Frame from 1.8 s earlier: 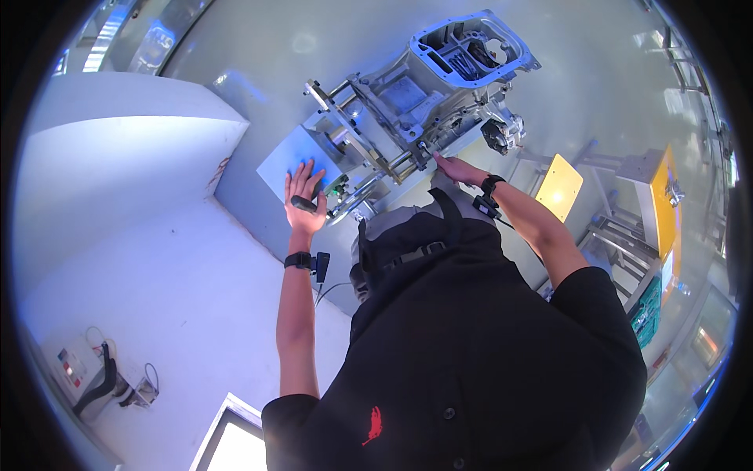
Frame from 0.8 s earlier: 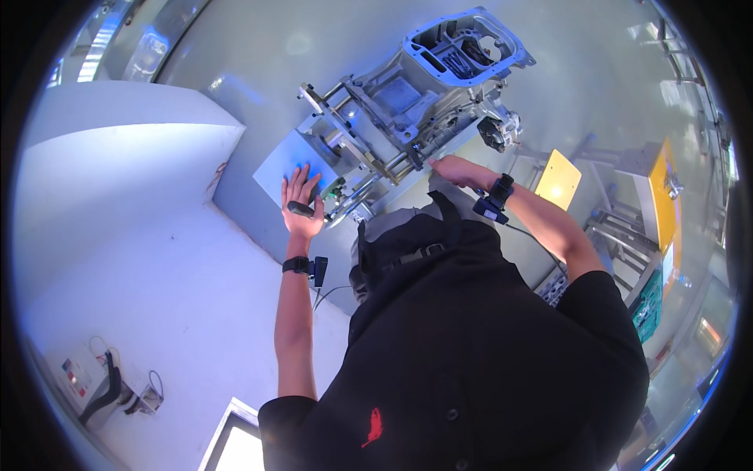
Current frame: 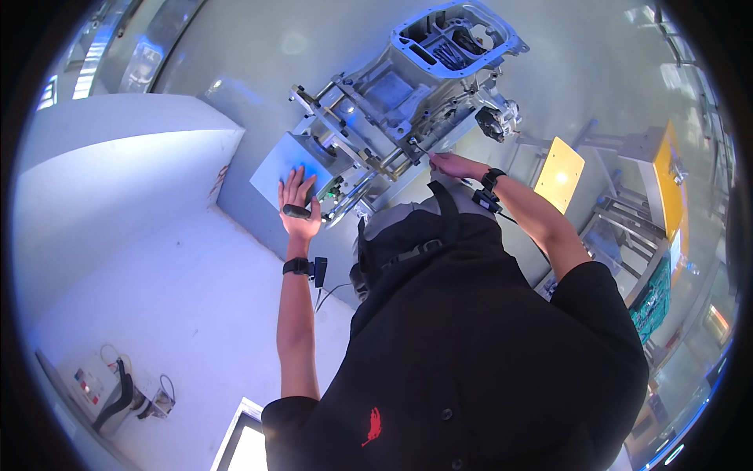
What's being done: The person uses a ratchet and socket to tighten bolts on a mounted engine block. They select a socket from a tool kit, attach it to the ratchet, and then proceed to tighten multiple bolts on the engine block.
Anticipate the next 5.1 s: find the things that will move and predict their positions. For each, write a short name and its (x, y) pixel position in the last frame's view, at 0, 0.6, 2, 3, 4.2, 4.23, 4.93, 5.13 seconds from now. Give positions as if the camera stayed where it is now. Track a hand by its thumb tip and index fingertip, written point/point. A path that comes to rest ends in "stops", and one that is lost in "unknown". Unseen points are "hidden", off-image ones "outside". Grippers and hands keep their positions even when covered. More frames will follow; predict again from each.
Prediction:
chrome ratchet wrench with black grip: (427, 154) (428, 155) (430, 152) (433, 154) (440, 153) (439, 152) (444, 124) (461, 136)
slim hand tool with dark handle: hidden hidden hidden (302, 211) (314, 201) (315, 203) (306, 204) (301, 199)
right hand: (430, 152)/(438, 169) (432, 162)/(438, 162) (436, 154)/(442, 160) (441, 161)/(444, 162) (436, 165)/(449, 160) (435, 162)/(451, 158) (460, 135)/(467, 139) (465, 155)/(475, 154)

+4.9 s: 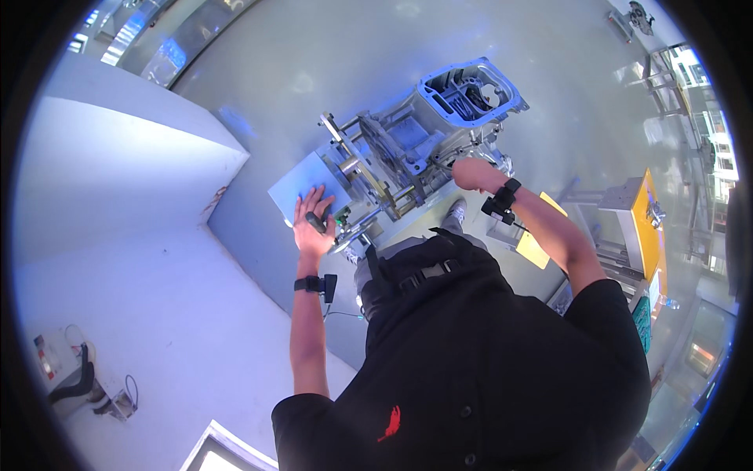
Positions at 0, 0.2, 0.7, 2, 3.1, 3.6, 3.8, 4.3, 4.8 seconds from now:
chrome ratchet wrench with black grip: (452, 168) (467, 179) (334, 222) (405, 237) (407, 246) stops
slim hand tool with dark handle: (318, 224) (314, 217) (345, 241) hidden hidden hidden hidden hidden hidden
left hand: (329, 213)/(332, 195) (327, 216)/(330, 197) (355, 241)/(351, 235) outside outside outside stops
right hand: (465, 179)/(470, 184) (470, 196)/(478, 196) (341, 254)/(340, 230) (404, 251)/(406, 240) (410, 260)/(411, 249) (409, 263)/(407, 254) stops

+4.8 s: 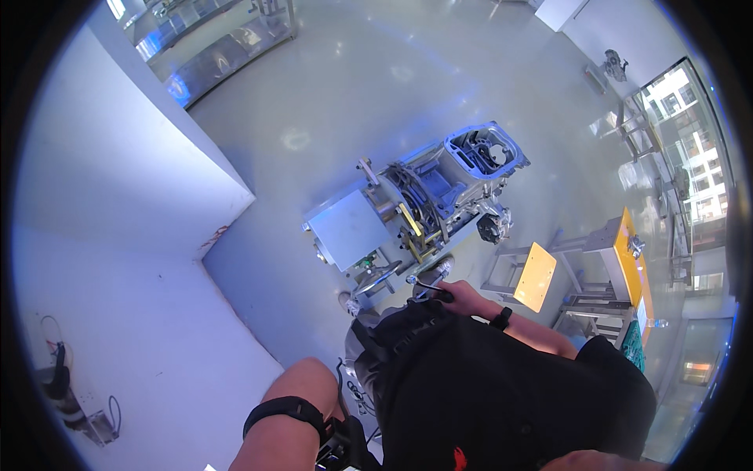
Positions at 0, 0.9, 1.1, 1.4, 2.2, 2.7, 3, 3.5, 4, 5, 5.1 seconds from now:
chrome ratchet wrench with black grip: (433, 288) (433, 288) (432, 289) (433, 288) (418, 294) (407, 267) (470, 255) (473, 254) (463, 248) (449, 246) (451, 246)
slim hand tool with dark handle: hidden hidden hidden hidden (377, 297) (369, 286) (346, 272) (347, 268) (350, 256) (348, 263) (348, 264)
right hand: (440, 300)/(437, 293) (441, 301)/(438, 294) (440, 301)/(438, 294) (441, 301)/(438, 293) (423, 300)/(426, 292) (421, 280)/(415, 277) (481, 262)/(475, 267) (484, 257)/(478, 265) (471, 251)/(467, 256) (460, 256)/(453, 246) (460, 255)/(455, 246)

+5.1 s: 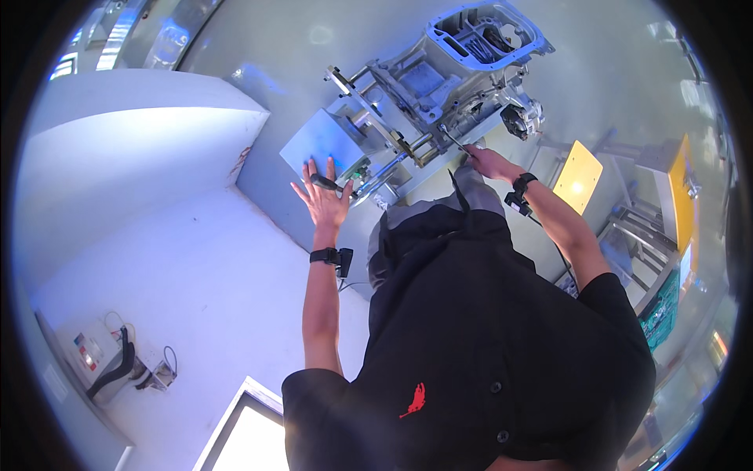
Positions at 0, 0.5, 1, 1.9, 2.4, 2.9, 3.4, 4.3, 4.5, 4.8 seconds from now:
right hand: (471, 157)/(466, 145) (469, 158)/(463, 144) (469, 163)/(465, 151) (446, 150)/(461, 139) (469, 145)/(475, 152) (478, 136)/(488, 148) (478, 152)/(476, 152) (474, 161)/(468, 153) (473, 160)/(469, 155) (470, 150)/(478, 154)

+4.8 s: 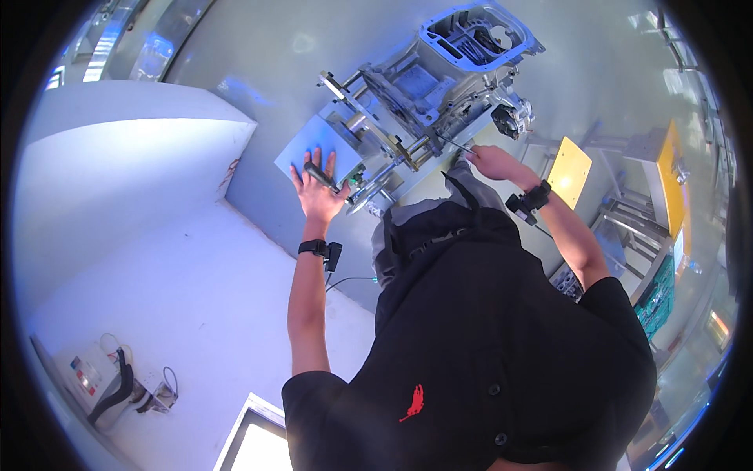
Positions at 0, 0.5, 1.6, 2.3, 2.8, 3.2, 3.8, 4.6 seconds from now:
chrome ratchet wrench with black grip: (461, 147) (464, 143) (468, 141) (464, 150) (467, 151) (460, 131) (456, 106) (453, 110)
right hand: (468, 151)/(475, 155) (472, 141)/(487, 153) (479, 143)/(487, 156) (479, 158)/(479, 160) (470, 157)/(477, 157) (463, 127)/(471, 140) (458, 89)/(459, 104) (449, 105)/(450, 108)

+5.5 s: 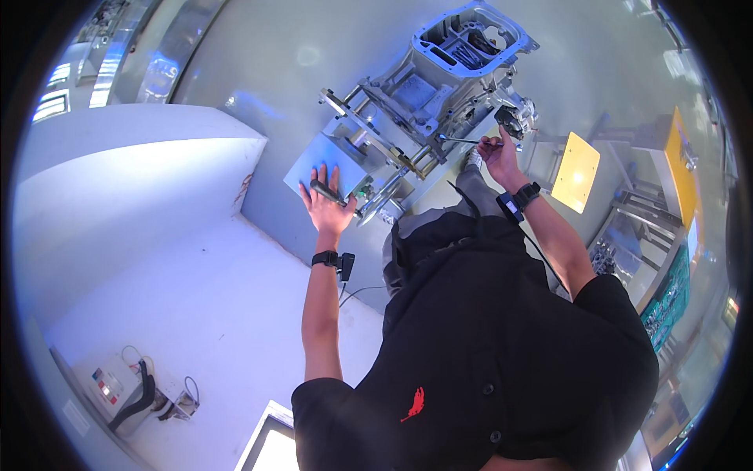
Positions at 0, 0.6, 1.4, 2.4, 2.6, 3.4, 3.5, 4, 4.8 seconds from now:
chrome ratchet wrench with black grip: (469, 141) (465, 156) (469, 145) (455, 117) (461, 126) (463, 146) (464, 148) (467, 143) (446, 114)
right hand: (503, 127)/(498, 143) (491, 155)/(487, 167) (469, 134)/(465, 146) (445, 109)/(452, 119) (469, 105)/(464, 120) (495, 136)/(485, 148) (491, 137)/(480, 149) (475, 129)/(465, 143) (439, 102)/(441, 112)

